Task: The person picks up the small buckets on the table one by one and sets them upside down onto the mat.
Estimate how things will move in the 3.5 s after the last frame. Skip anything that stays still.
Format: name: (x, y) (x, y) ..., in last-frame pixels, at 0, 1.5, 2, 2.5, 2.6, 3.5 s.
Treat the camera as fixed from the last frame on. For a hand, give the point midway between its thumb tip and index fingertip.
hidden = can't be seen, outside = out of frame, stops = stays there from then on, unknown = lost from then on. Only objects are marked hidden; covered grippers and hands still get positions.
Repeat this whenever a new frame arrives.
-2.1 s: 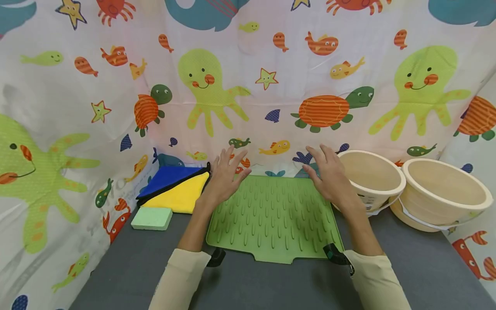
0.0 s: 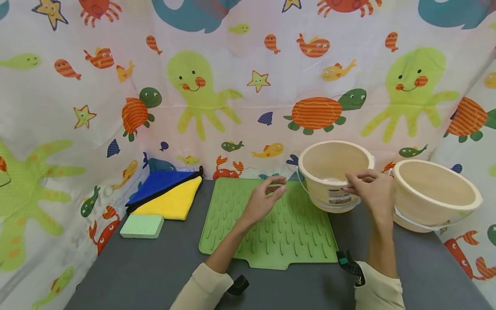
small cream plastic bucket: (335, 176) (275, 172) (267, 169) (254, 162) (251, 162) (243, 149)
left hand: (287, 182) (245, 165) (240, 164) (239, 163) (237, 163) (235, 164)
right hand: (347, 175) (303, 172) (300, 176) (284, 176) (281, 177) (264, 168)

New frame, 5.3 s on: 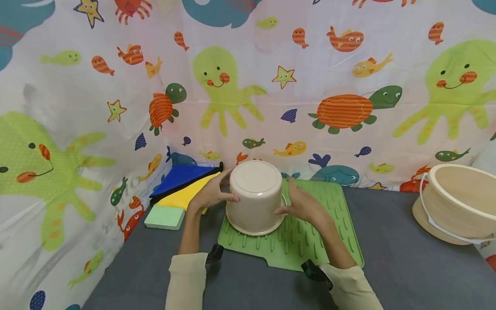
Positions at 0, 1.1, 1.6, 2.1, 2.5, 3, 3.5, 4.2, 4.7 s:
left hand: (242, 179) (246, 176) (248, 176) (246, 176) (248, 178) (251, 178) (245, 174) (250, 177) (254, 182)
right hand: (277, 197) (269, 187) stops

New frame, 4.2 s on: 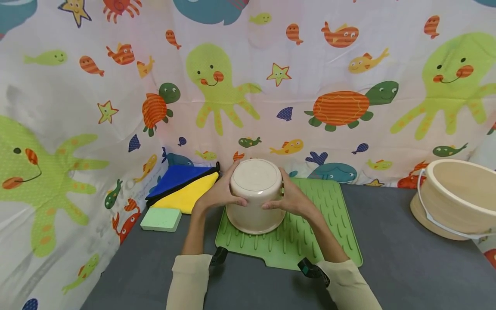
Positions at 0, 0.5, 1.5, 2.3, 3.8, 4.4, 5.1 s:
small cream plastic bucket: (459, 199) (459, 199) (459, 199) (459, 199) (459, 196) (416, 190) (397, 191)
right hand: (267, 185) (268, 184) (304, 170) (372, 158) (483, 210) (447, 198) (433, 192)

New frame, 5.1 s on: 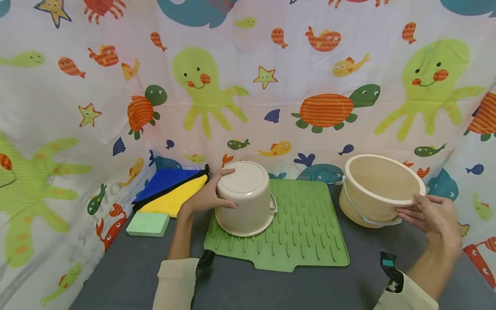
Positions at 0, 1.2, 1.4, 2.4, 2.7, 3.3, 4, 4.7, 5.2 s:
small cream plastic bucket: (381, 190) (371, 187) (367, 182) (313, 171) (298, 164) (296, 153) (301, 161) (314, 154) (318, 152)
left hand: (238, 185) (237, 185) (237, 184) (267, 167) (261, 163) (259, 164) (267, 171) (274, 175) (290, 166)
right hand: (415, 191) (401, 195) (397, 190) (350, 172) (334, 172) (331, 169) (344, 157) (349, 164) (347, 170)

